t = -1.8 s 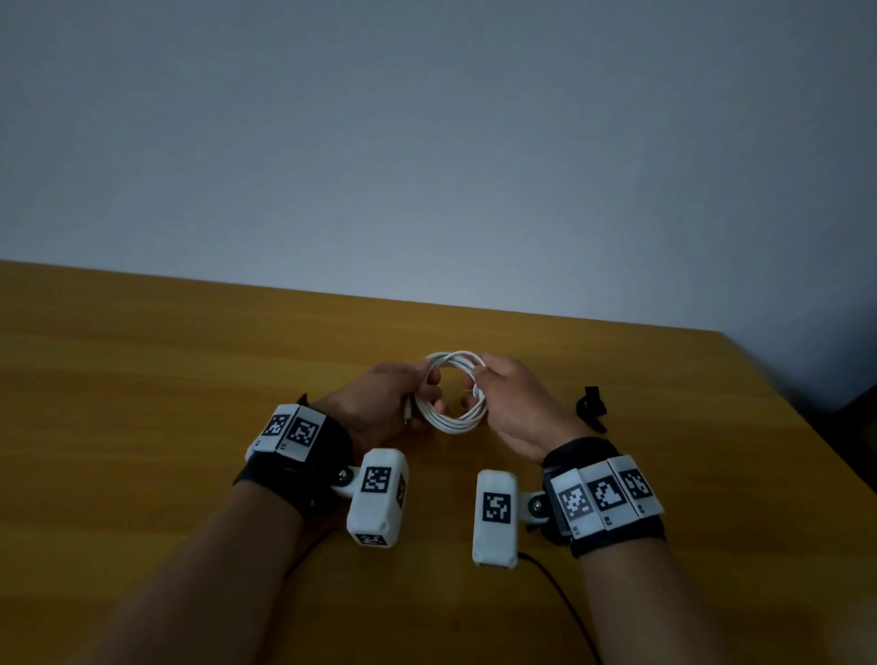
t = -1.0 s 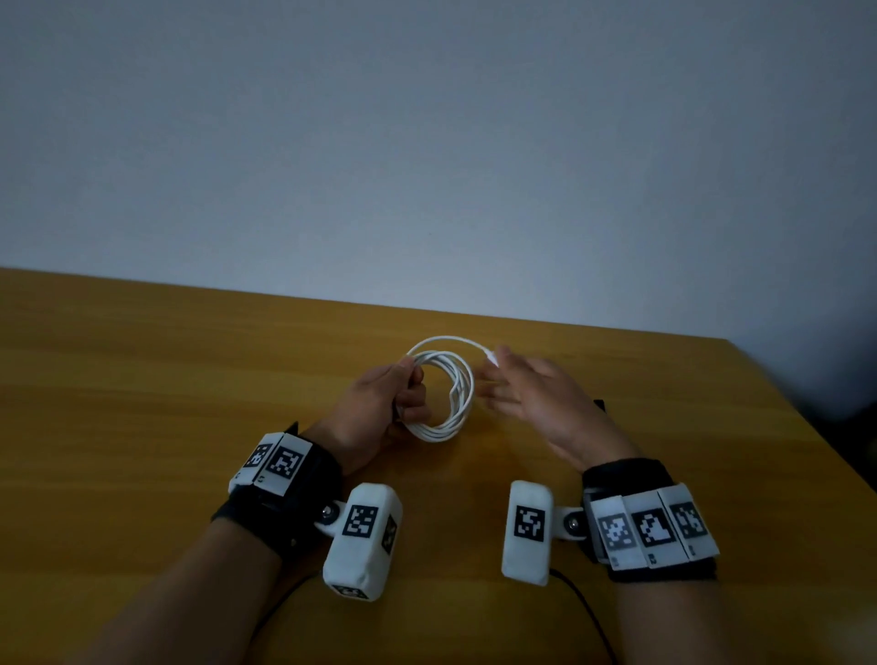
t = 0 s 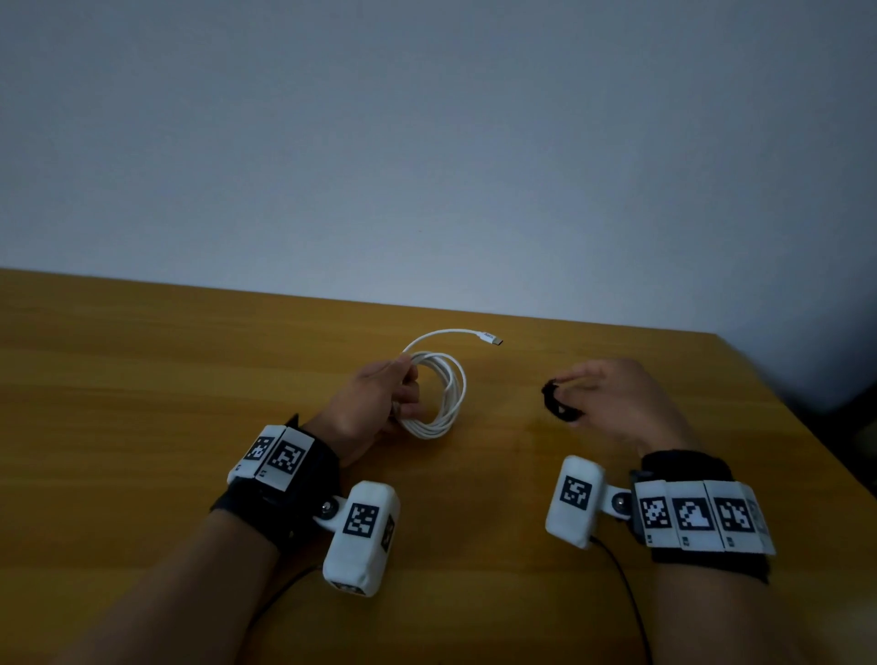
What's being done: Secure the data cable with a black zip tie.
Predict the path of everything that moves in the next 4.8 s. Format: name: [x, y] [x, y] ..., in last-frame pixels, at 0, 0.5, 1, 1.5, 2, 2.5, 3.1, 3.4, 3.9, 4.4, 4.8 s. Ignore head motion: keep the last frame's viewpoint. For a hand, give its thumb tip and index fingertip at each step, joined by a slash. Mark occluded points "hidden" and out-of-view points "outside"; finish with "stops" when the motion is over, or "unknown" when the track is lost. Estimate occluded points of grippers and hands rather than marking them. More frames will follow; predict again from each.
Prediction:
black cable tie strap: [558, 402] [538, 366] [522, 364] [511, 339] [501, 336] [471, 350] [463, 358] [443, 346] [439, 379] stops
right hand: [556, 391]/[551, 378] [538, 349]/[570, 348] [512, 340]/[526, 316] [526, 336]/[521, 323] [480, 341]/[499, 280] [471, 337]/[468, 294] [458, 332]/[459, 321] [451, 332]/[437, 315] [436, 373]/[437, 333] [429, 375]/[436, 336] [437, 377]/[439, 346]

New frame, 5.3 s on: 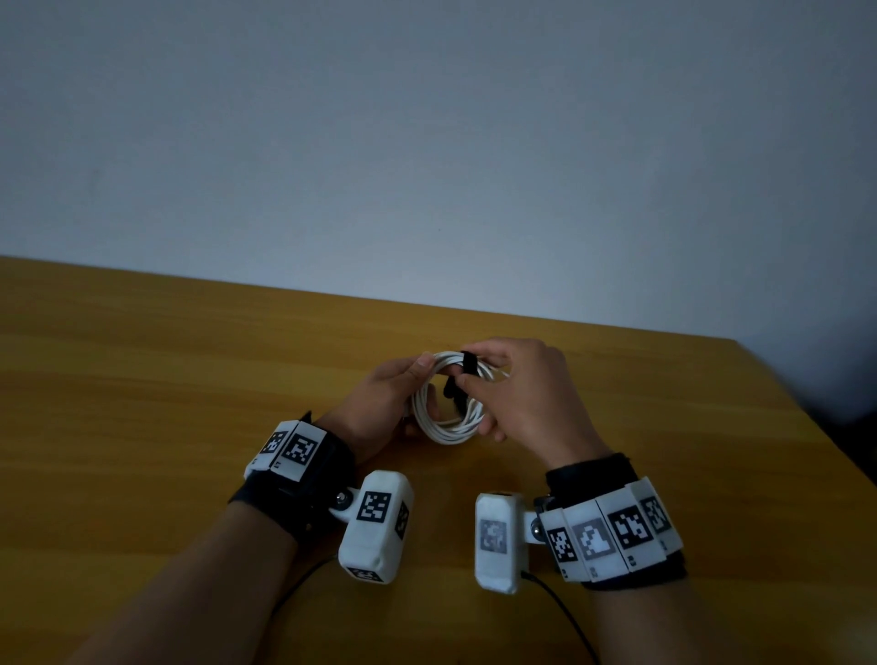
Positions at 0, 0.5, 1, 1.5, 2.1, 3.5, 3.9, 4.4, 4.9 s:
left hand: [429, 352]/[458, 373] [435, 355]/[464, 378] [437, 358]/[462, 383] [439, 359]/[464, 391] [434, 356]/[460, 383] [440, 357]/[466, 390] [444, 364]/[472, 392] [438, 359]/[466, 387] [436, 356]/[436, 413]
right hand: [462, 371]/[463, 339] [457, 380]/[467, 358] [471, 385]/[472, 382] [448, 387]/[462, 378] [453, 371]/[466, 372] [487, 351]/[490, 361] [488, 357]/[484, 352] [488, 358]/[473, 357] [466, 368]/[463, 362]

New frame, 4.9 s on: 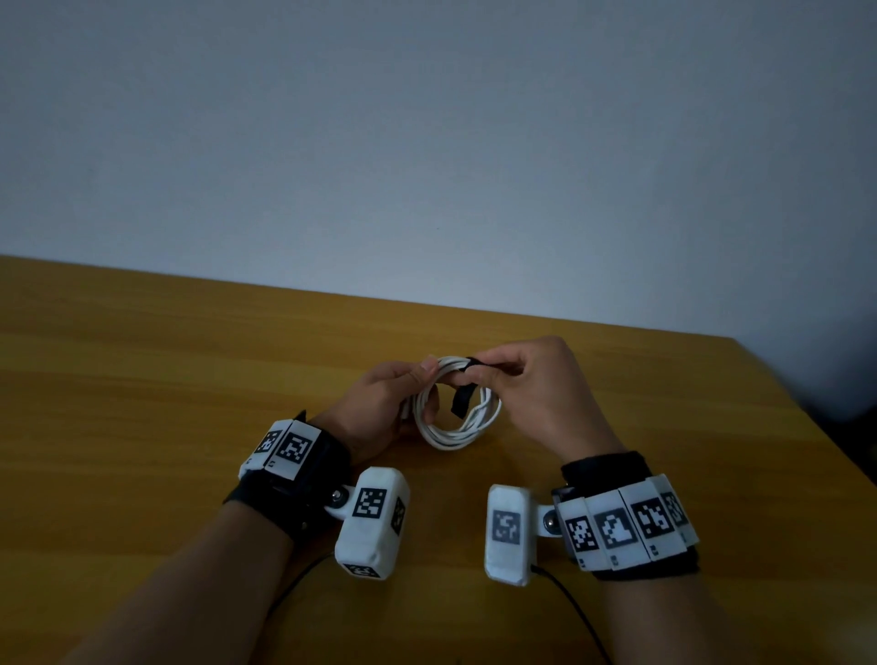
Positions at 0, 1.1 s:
coiled white data cable: [456, 403] [477, 382]
black cable tie strap: [467, 383] [486, 365]
left hand: [435, 355]/[435, 413] [411, 345]/[433, 340]
right hand: [465, 367]/[462, 361] [487, 370]/[504, 353]

